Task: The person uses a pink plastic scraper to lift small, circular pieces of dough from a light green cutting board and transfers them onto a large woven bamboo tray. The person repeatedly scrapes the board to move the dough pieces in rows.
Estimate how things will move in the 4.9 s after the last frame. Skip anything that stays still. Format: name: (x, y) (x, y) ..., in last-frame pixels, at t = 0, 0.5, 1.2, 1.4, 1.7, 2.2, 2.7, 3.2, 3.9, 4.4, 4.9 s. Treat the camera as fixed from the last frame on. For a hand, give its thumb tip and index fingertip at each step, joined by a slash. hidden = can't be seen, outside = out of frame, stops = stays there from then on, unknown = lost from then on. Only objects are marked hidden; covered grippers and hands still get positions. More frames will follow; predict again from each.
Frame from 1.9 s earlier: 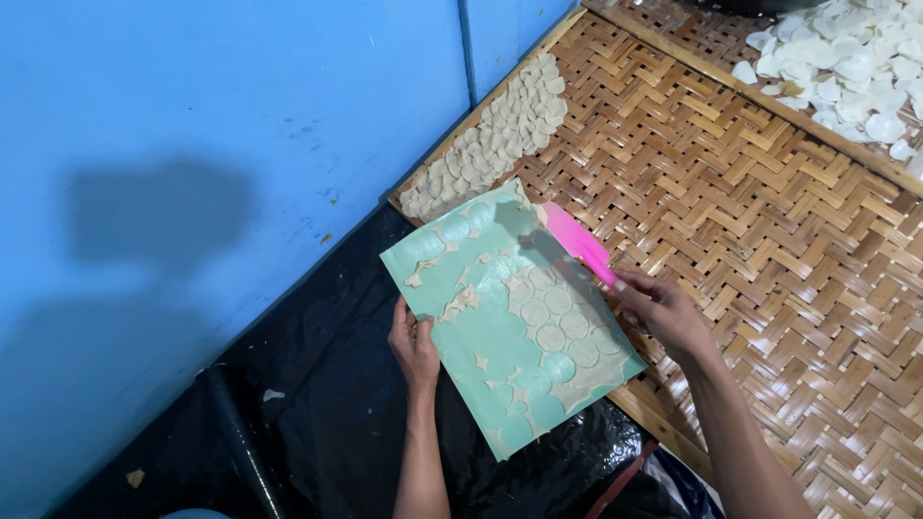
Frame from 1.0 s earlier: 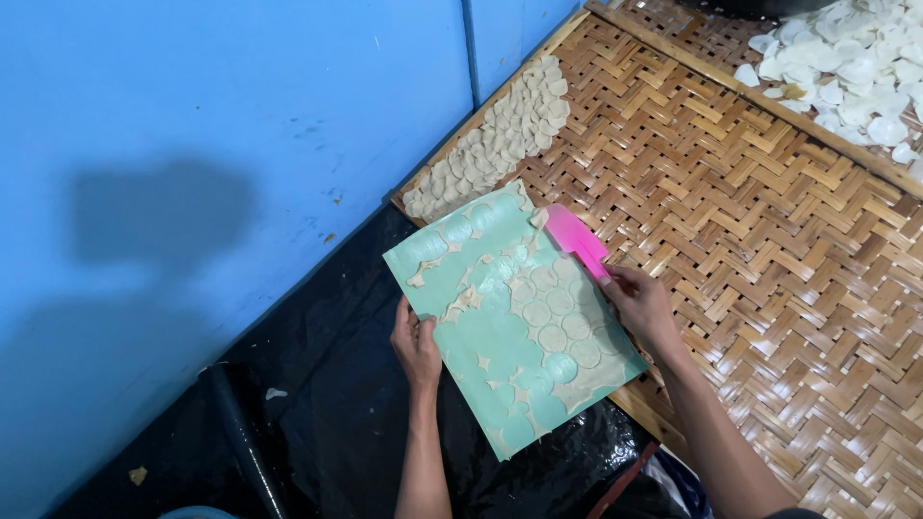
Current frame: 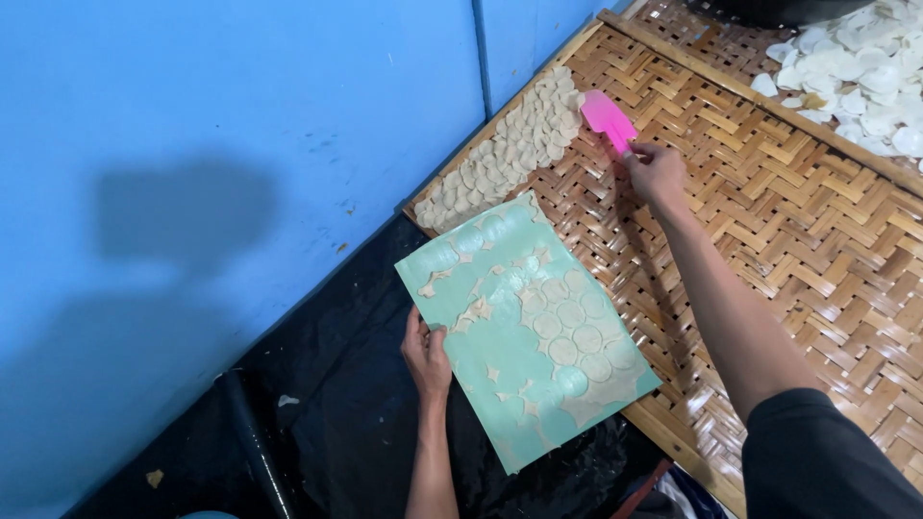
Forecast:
light green cutting board: (525, 330) (526, 331) (527, 316) (529, 323) (511, 310) (508, 301) stops
pink plastic scraper: (610, 123) (620, 119) (608, 274) (609, 273) (613, 267) (556, 278) (553, 277) (543, 285) (559, 297) (544, 309) (566, 297)
left hand: (439, 328)/(423, 298) (441, 329)/(422, 297) (461, 347)/(448, 303) (457, 333)/(464, 313) (447, 334)/(455, 319) stops
right hand: (628, 152)/(633, 143) (650, 154)/(644, 134) (643, 328)/(638, 304) (646, 327)/(642, 303) (653, 324)/(649, 297) (596, 318)/(593, 298) (590, 323)/(585, 299) (580, 331)/(576, 311) (602, 350)/(592, 320) (590, 354)/(582, 327) (603, 345)/(591, 326)

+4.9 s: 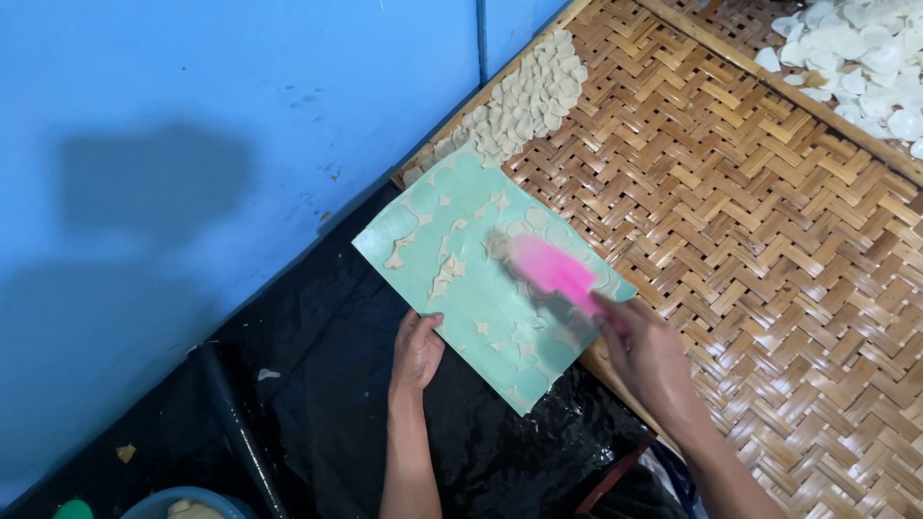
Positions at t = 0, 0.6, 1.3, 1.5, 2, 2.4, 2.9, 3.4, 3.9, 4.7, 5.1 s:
pink plastic scraper: (557, 272) (556, 258) (541, 261) (543, 252) (494, 306) (580, 277) (572, 289) (561, 296) (558, 296) (481, 308) (578, 282)
crumpled dough scrap: hidden (498, 247) (496, 246) (497, 235) (476, 264) stops
right hand: (592, 321)/(581, 302) (594, 304)/(591, 281) (581, 301)/(576, 281) (577, 300)/(575, 278) (558, 350)/(533, 319) (615, 334)/(610, 304) (618, 342)/(611, 312) (603, 348)/(594, 318) (600, 355)/(588, 322) (554, 378)/(521, 327) (610, 352)/(612, 314)

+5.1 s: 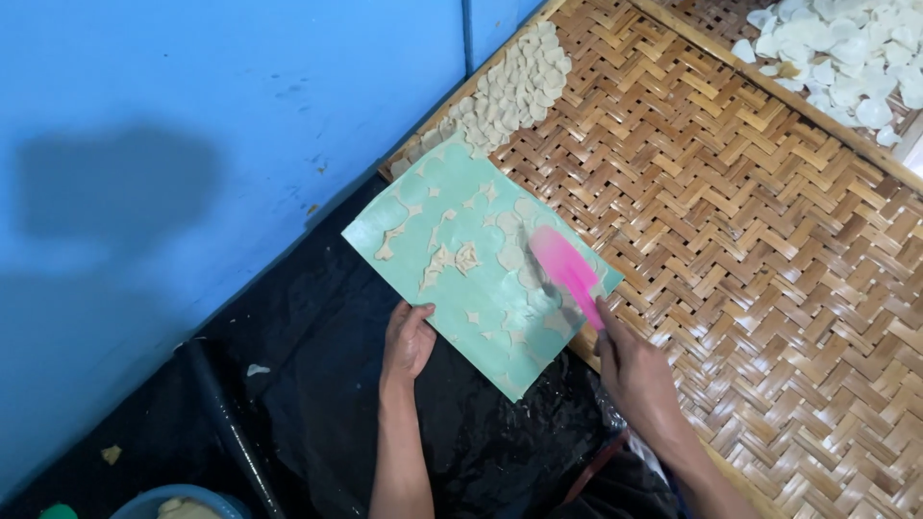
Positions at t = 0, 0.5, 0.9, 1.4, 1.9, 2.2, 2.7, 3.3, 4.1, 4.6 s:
light green cutting board: (483, 264) (482, 265) (484, 265) (483, 266) (482, 254) (499, 264) (504, 266) (503, 263) stops
pink plastic scraper: (567, 270) (563, 275) (560, 274) (549, 271) (600, 97) (590, 26) (595, 28) (587, 96) (581, 242) (558, 254)
small round dough piece: (529, 277) (529, 277) (530, 273) (499, 257) (562, 67) outside (561, 8) stops
left hand: (430, 305)/(436, 287) (429, 306)/(437, 286) (429, 306)/(436, 285) (428, 306)/(434, 284) (427, 292)/(433, 272) (432, 287)/(442, 275) stops
right hand: (600, 338)/(601, 301) (607, 340)/(600, 301) (607, 326)/(597, 296) (605, 314)/(588, 288) (634, 146)/(630, 132) (615, 64)/(616, 53) (615, 64)/(613, 52) (630, 142)/(622, 120) (627, 286)/(622, 267) (611, 294)/(600, 273)

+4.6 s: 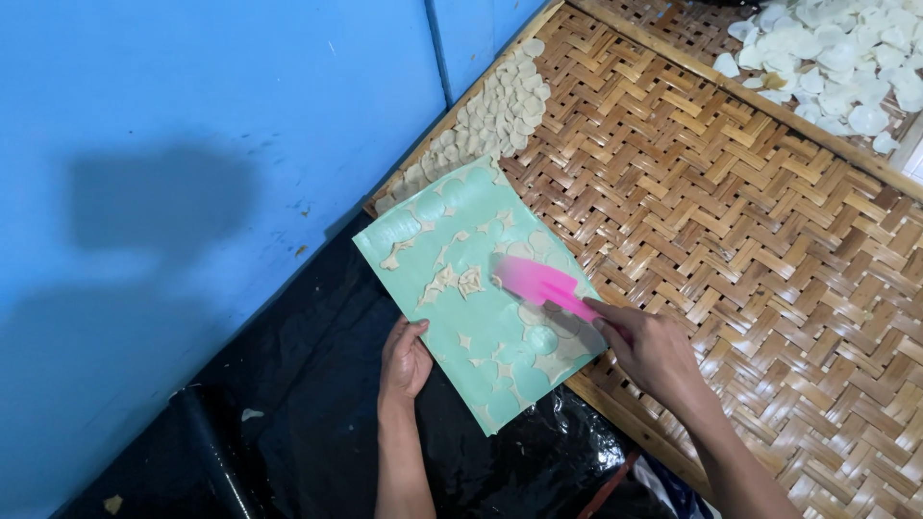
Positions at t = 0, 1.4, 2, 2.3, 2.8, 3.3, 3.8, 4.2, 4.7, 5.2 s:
pink plastic scraper: (545, 287) (576, 279) (576, 271) (579, 267) (569, 268) (577, 231) (581, 65) (574, 71) (583, 195) (601, 257)
small round dough piece: (539, 241) (539, 241) (539, 241) (539, 241) (536, 245) (526, 209) (545, 44) (537, 54) hidden hidden
right hand: (600, 327)/(588, 305) (624, 330)/(616, 306) (629, 318)/(618, 296) (633, 316)/(621, 296) (622, 310)/(612, 294) (632, 278)/(619, 258) (604, 105)/(608, 92) (594, 105)/(594, 88) (626, 241)/(623, 217) (644, 303)/(647, 287)

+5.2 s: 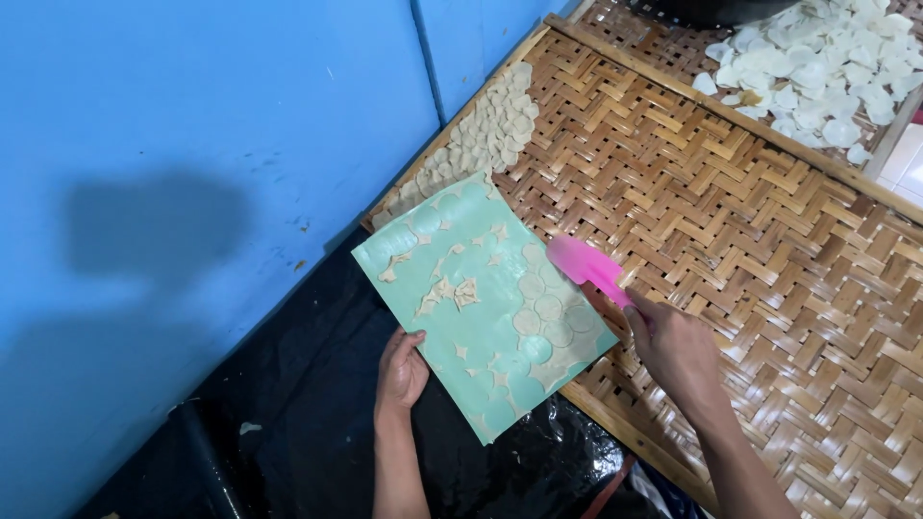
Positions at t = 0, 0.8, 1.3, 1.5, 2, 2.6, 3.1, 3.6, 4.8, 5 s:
pink plastic scraper: (588, 268) (588, 276) (586, 270) (582, 261) (583, 264) (568, 256) (563, 254) (561, 258) (546, 261) (577, 254)
small round dough piece: (534, 255) (534, 255) (534, 255) (534, 255) (534, 255) (522, 243) stops
right hand: (631, 312)/(633, 297) (633, 310)/(633, 299) (625, 304)/(626, 296) (629, 301)/(626, 286) (624, 300)/(624, 287) (614, 295)/(606, 285) (603, 293)/(601, 284) (602, 304)/(599, 294) (599, 308)/(586, 283) (621, 304)/(620, 285)

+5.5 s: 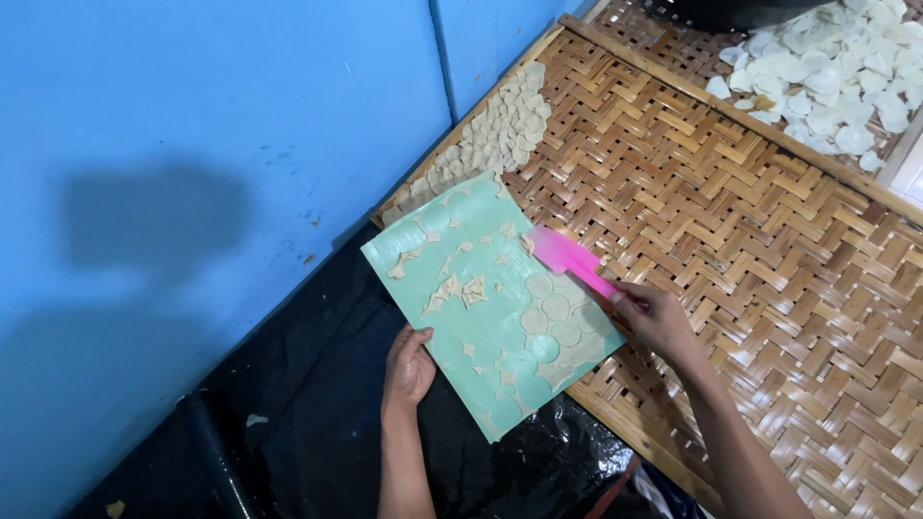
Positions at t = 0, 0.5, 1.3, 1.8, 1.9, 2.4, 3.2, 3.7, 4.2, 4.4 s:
light green cutting board: (493, 303) (492, 301) (492, 300) (493, 302) (496, 301) (493, 300) (494, 299) (498, 299) (485, 293) (478, 288)
pink plastic scraper: (571, 259) (586, 184) (584, 93) (594, 285) (603, 295) (598, 293) (601, 170) (583, 107) (593, 181) (606, 254)
small round dough piece: (528, 244) (548, 162) hidden hidden hidden hidden hidden hidden hidden hidden
small round dough piece: hidden hidden (557, 270) (559, 274) (559, 274) (561, 278) (561, 144) (549, 87) (554, 92) hidden
right hand: (616, 297)/(611, 285) (620, 235)/(617, 222) (606, 132)/(609, 113) (641, 328)/(640, 311) (652, 341)/(655, 323) (647, 333)/(648, 318) (635, 220)/(631, 206) (604, 143)/(607, 131) (636, 229)/(632, 208) (658, 301)/(657, 282)

